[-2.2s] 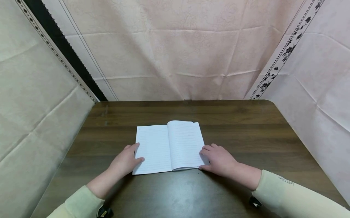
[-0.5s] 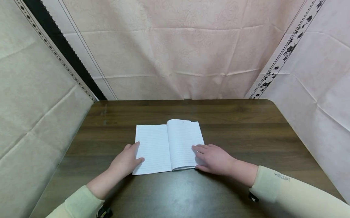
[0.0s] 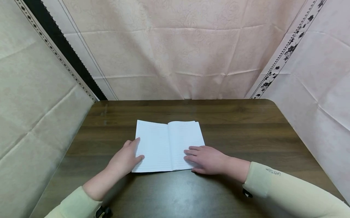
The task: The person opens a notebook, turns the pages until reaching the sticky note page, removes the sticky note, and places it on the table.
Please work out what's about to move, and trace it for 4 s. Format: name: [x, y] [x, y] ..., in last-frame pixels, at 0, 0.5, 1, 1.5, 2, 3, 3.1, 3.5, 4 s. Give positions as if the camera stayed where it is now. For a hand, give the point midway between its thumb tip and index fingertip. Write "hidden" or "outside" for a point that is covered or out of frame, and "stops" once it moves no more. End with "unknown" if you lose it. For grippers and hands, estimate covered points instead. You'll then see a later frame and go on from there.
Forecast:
right hand: [187, 164] [189, 165] [195, 165] [198, 163] unknown

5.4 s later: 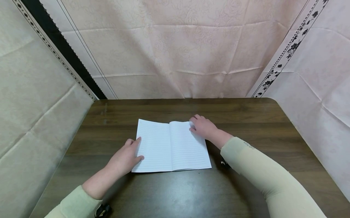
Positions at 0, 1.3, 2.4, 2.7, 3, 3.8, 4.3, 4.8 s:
right hand: [189, 125] [185, 128] [162, 161] [163, 164] [165, 161] [190, 127] stops

